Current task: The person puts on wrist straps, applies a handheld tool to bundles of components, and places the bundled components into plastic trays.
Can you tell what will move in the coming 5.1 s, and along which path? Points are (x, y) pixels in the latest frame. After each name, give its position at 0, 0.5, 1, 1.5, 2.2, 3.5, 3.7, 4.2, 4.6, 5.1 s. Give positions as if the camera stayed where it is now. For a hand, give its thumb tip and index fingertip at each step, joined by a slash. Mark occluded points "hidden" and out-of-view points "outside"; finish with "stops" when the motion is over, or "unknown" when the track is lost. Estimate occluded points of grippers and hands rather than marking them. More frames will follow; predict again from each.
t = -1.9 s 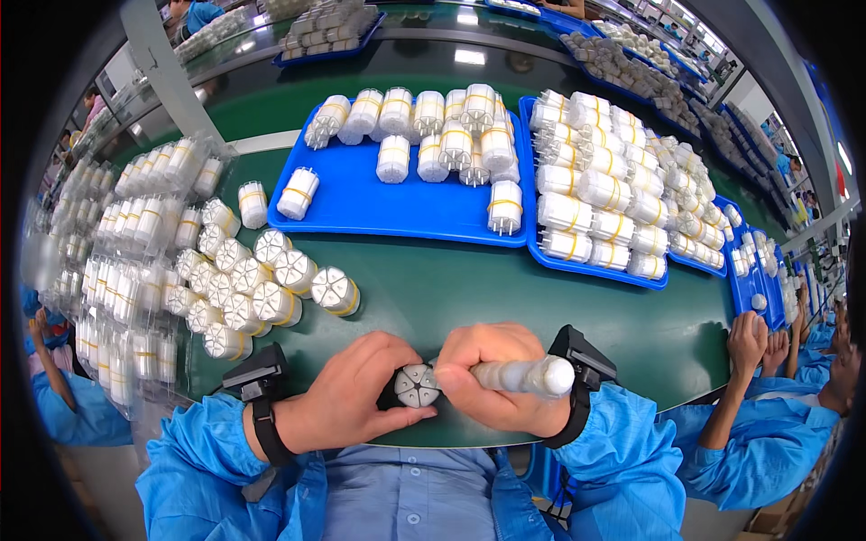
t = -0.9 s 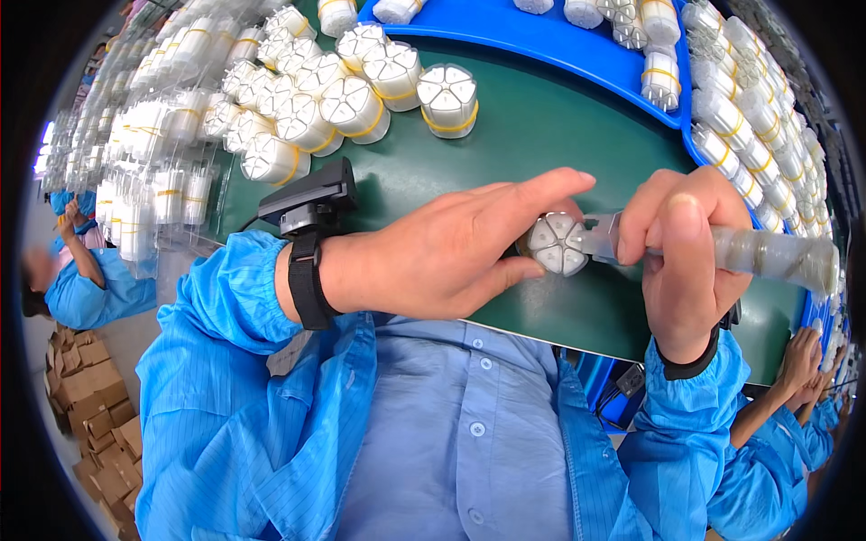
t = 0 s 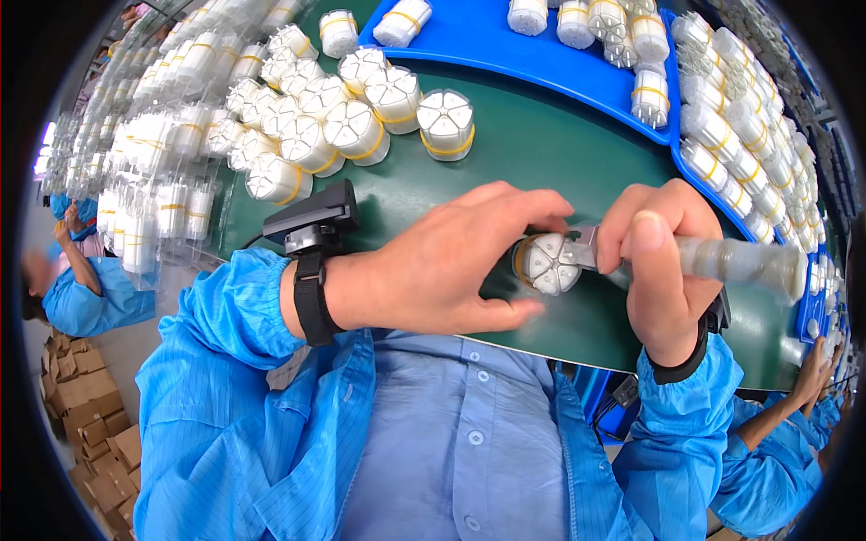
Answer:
gray handheld tool: (697, 257) (717, 254) (688, 263) (653, 185) (648, 184) stops
white yellow-banded component bundle: (547, 262) (549, 261) (550, 263) (533, 220) (484, 319) (96, 352) (173, 418) outside (67, 249) (118, 231)
left hand: (526, 302)/(571, 202) (521, 286)/(563, 205) (532, 297)/(561, 226) (523, 209)/(550, 169) (468, 353)/(483, 264) unknown
right hand: (624, 220)/(637, 250) (669, 214)/(666, 241) (609, 227)/(627, 256) (597, 160)/(601, 192) (602, 165)/(609, 184) (595, 169)/(604, 186) (598, 173)/(606, 188) (598, 172)/(608, 187) (598, 171)/(606, 187) (608, 167)/(614, 184)

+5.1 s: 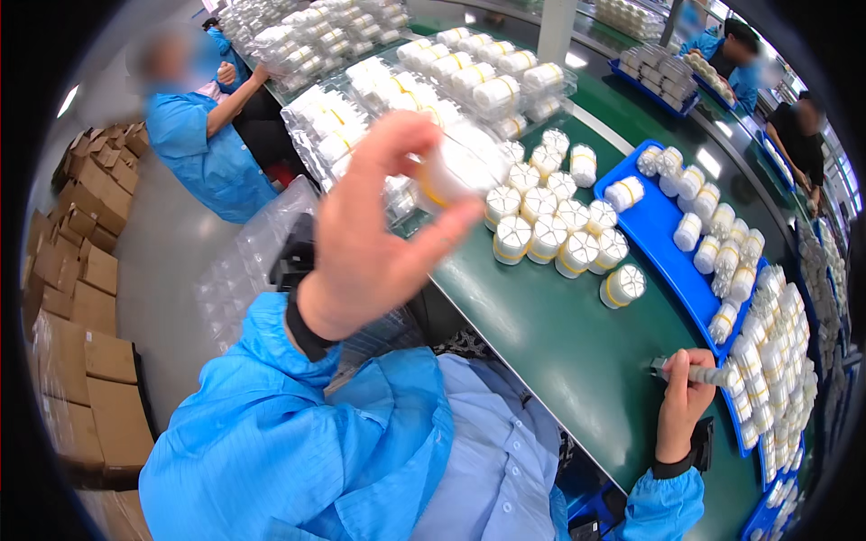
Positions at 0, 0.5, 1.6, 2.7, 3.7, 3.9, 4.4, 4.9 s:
gray handheld tool: (691, 372) (693, 369) (699, 375) (699, 363) (704, 359) (702, 364) (709, 357) (700, 362)
white yellow-banded component bundle: (457, 169) (583, 285) stops
left hand: (472, 206)/(430, 123) (580, 303)/(596, 263) outside (568, 483)/(566, 476) (533, 428)/(526, 421) (535, 433)/(525, 425) (520, 399)/(523, 386) (533, 387)/(542, 372)
right hand: (679, 352)/(676, 364) (673, 347)/(671, 360) (676, 352)/(675, 365) (689, 349)/(679, 370) (691, 346)/(682, 362) (690, 351)/(687, 355) (698, 338)/(692, 342) (693, 345)/(688, 350)

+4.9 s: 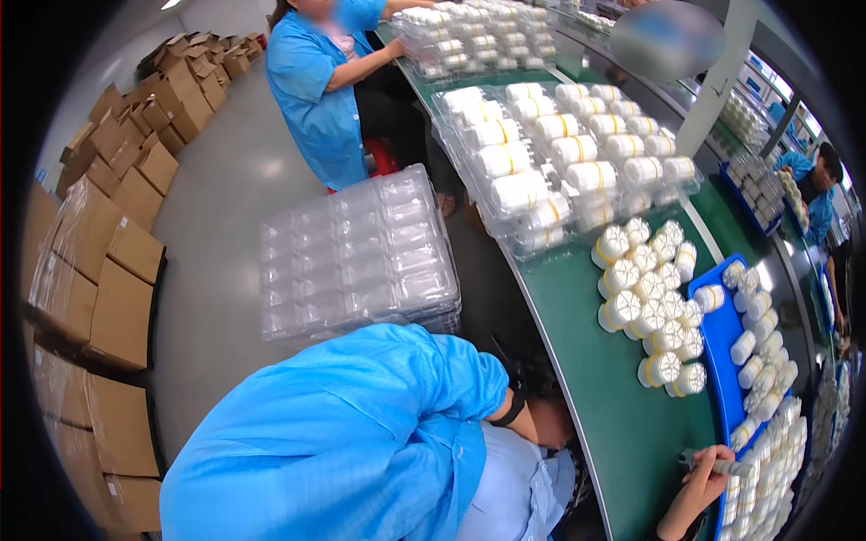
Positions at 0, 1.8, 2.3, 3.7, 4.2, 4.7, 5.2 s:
left hand: (559, 442)/(572, 431) (540, 469)/(567, 459) (573, 242)/(582, 189) (325, 185)/(314, 149) (417, 310)/(415, 290) (412, 296)/(407, 290) (408, 291)/(401, 282)

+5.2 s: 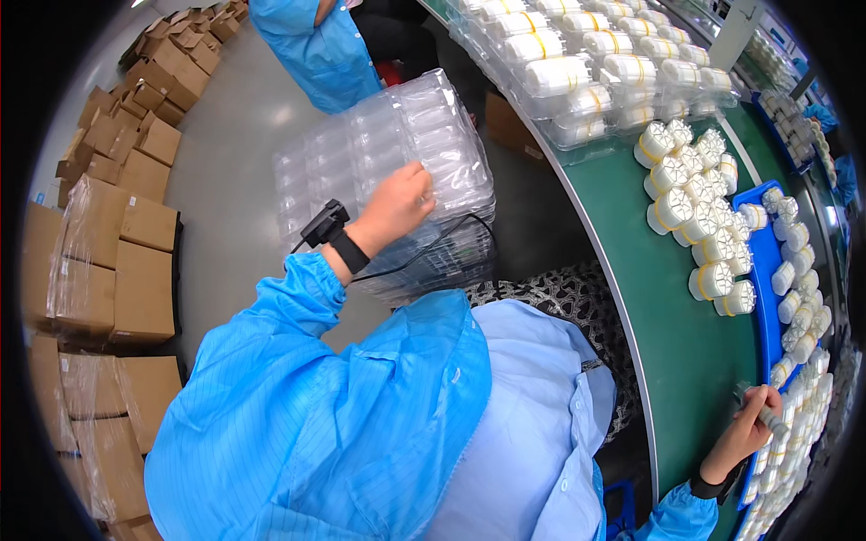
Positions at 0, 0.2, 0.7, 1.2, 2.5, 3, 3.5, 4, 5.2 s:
gray handheld tool: (765, 413) (688, 485) (490, 322) (456, 269) (448, 278) (586, 405) outside hidden (658, 415)
clear plastic tray: (379, 160) (377, 157) (377, 161) (376, 162) outside (608, 30) (595, 38) stops
left hand: (433, 202)/(425, 193) (433, 202)/(421, 193) (438, 215)/(434, 193) (392, 231)/(385, 220) outside (645, 74)/(626, 13) (555, 80)/(561, 46) (665, 360)/(691, 347) (654, 391)/(681, 375)
right hand: (763, 389)/(759, 386) (706, 421)/(716, 402) (507, 306)/(506, 271) (468, 253)/(453, 216) (467, 264)/(451, 230) (551, 361)/(563, 311) (706, 529)/(713, 499) unknown

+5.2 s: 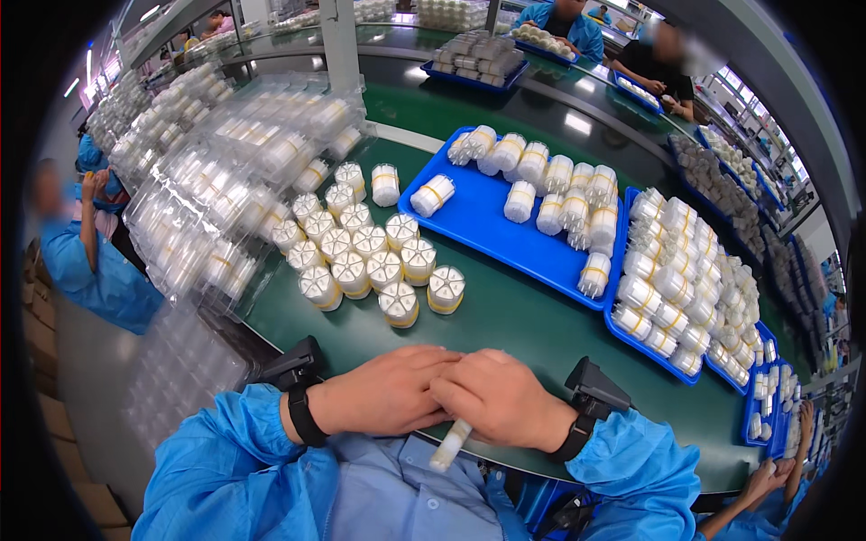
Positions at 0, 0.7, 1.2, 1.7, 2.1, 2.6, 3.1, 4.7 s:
gray handheld tool: (453, 441) (542, 326) (376, 377) (371, 430) (382, 436) (417, 422) (493, 382) (489, 376)
white yellow-banded component bundle: (319, 288) (319, 288) (319, 288) (319, 288) (319, 288) (319, 288) (321, 288) (146, 259)
white yellow-banded component bundle: (350, 275) (350, 275) (350, 275) (350, 275) (350, 275) (350, 275) (351, 275) (155, 229)
left hand: (449, 418)/(463, 385) (448, 427)/(462, 408) outside outside (516, 538)/(519, 537) (495, 538)/(492, 528) (339, 296)/(328, 263) (175, 223)/(187, 189)
right hand: (449, 411)/(436, 387) (491, 318)/(482, 315) (345, 411)/(347, 415) (352, 462)/(366, 462) (356, 459)/(374, 456) (361, 433)/(353, 415) (437, 378)/(458, 383) (445, 367)/(462, 377)

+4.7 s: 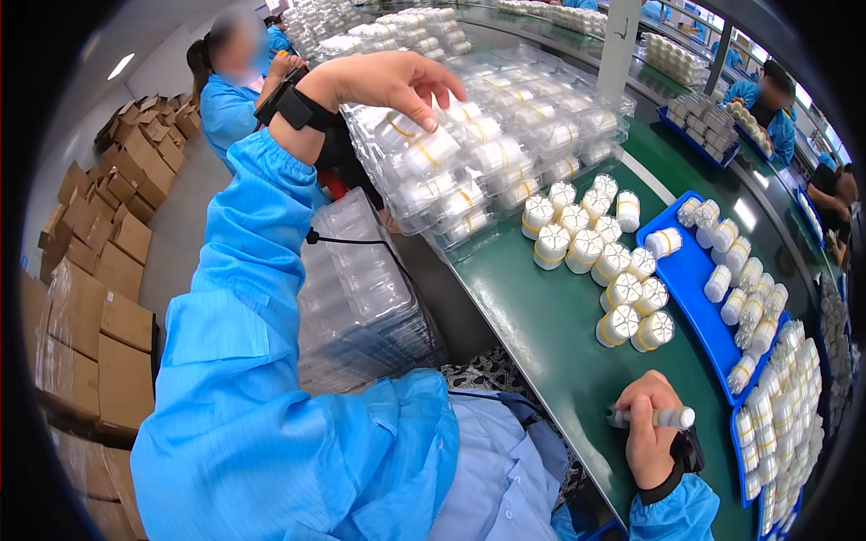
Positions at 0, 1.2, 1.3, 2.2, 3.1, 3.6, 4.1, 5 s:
gray handheld tool: (654, 418) (651, 417) (651, 419) (632, 417) (653, 419) stops
white yellow-banded component bundle: (617, 326) (617, 326) (617, 326) (611, 336) (397, 85) (379, 109) stops
white yellow-banded component bundle: (621, 292) (621, 292) (621, 292) (618, 304) (368, 65) hidden hidden hidden
left hand: (431, 138)/(446, 114) (462, 139)/(443, 108) (529, 188)/(517, 146) (602, 352)/(631, 311) (415, 68)/(382, 57) (412, 106)/(400, 78) (406, 107)/(390, 95) (382, 91)/(388, 85)
right hand: (630, 395)/(628, 409) (613, 395)/(621, 404) (611, 396)/(620, 404) (604, 396)/(613, 401) (627, 397)/(624, 411) stops

